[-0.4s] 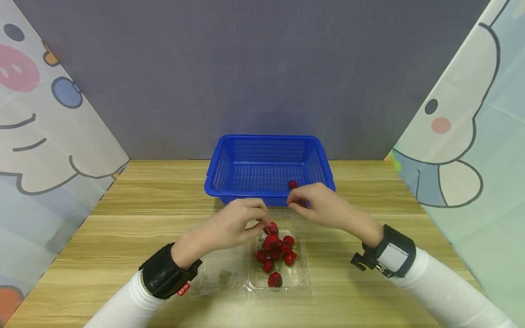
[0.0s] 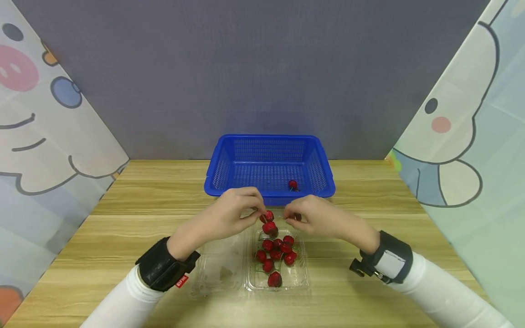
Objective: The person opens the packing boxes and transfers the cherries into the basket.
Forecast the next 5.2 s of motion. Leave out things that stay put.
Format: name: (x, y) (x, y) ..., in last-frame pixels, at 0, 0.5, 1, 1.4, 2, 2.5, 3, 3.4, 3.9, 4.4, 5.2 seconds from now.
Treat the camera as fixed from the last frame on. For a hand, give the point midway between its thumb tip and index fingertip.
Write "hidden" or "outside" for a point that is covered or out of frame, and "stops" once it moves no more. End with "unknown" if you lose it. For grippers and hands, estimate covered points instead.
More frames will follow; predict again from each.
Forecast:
pair of red cherries: (269, 222) (265, 213) (262, 204) (261, 201) (255, 193) (251, 190) (248, 183) (242, 182) (239, 184) (236, 187) (233, 188)
pair of red cherries: (264, 251) (264, 251) (264, 251) (264, 251) (264, 251) (260, 255) (261, 257) (262, 258) (264, 255) (265, 247) (269, 241)
left hand: (261, 218) (258, 208) (256, 200) (255, 195) (249, 187) (245, 183) (241, 177) (234, 176) (234, 178) (234, 181) (239, 185)
right hand: (286, 225) (283, 237) (277, 248) (263, 254) (254, 259) (255, 263) (257, 266) (256, 263) (255, 256) (257, 246) (263, 239)

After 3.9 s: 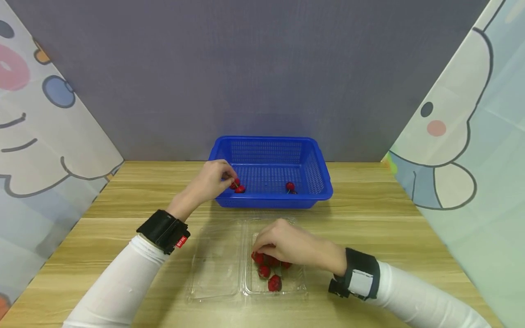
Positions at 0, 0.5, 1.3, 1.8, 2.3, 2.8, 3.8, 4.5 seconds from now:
pair of red cherries: (262, 259) (264, 250) (268, 244) (269, 234) (269, 227) (271, 217) (281, 197) (287, 186)
left hand: (232, 180) (231, 183) (236, 187) (237, 188) (235, 191) (238, 200) (258, 240) (271, 262)
right hand: (253, 259) (255, 250) (261, 242) (263, 232) (265, 223) (268, 212) (280, 188) (286, 173)

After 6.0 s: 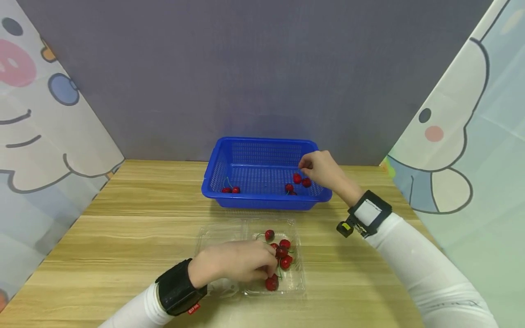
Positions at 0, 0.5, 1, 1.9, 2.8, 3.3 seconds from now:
pair of red cherries: (302, 180) (301, 181) (299, 191) stops
pair of red cherries: (269, 280) (268, 278) (268, 278) (269, 274) (269, 261) (263, 247)
left hand: (268, 285) (266, 281) (267, 280) (268, 276) (267, 262) (260, 247)
right hand: (302, 170) (302, 171) (302, 172) (298, 174) (286, 195) (282, 219)

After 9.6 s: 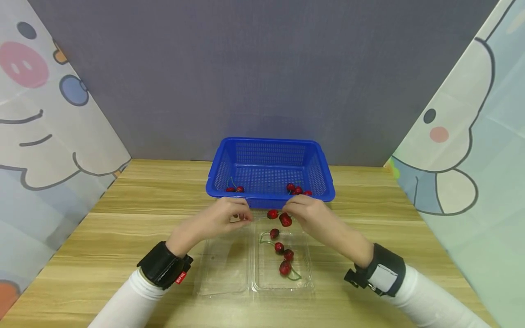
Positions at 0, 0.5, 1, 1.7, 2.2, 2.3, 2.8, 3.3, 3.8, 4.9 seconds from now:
pair of red cherries: (279, 217) (280, 210) (285, 196) (289, 185) (295, 178) (296, 176) (299, 175) (299, 177) (293, 188) (293, 188)
left hand: (249, 227) (257, 237) (267, 247) (279, 257) (285, 261) (287, 262) (289, 264) (287, 274) (288, 277) (285, 286)
right hand: (286, 215) (288, 208) (293, 192) (297, 179) (303, 172) (303, 171) (305, 168) (304, 170) (304, 173) (304, 178)

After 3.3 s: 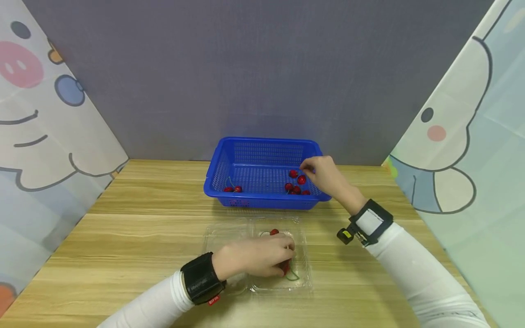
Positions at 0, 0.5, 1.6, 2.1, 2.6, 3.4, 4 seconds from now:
pair of red cherries: (297, 177) (291, 188) stops
pair of red cherries: (284, 265) (284, 269) (285, 272) (287, 271) (284, 264) (277, 249) (266, 233)
left hand: (285, 274) (286, 277) (284, 285) (287, 285) (286, 276) (279, 260) (269, 243)
right hand: (302, 170) (303, 173) (302, 178) (303, 179) (302, 180) (289, 198) (284, 220)

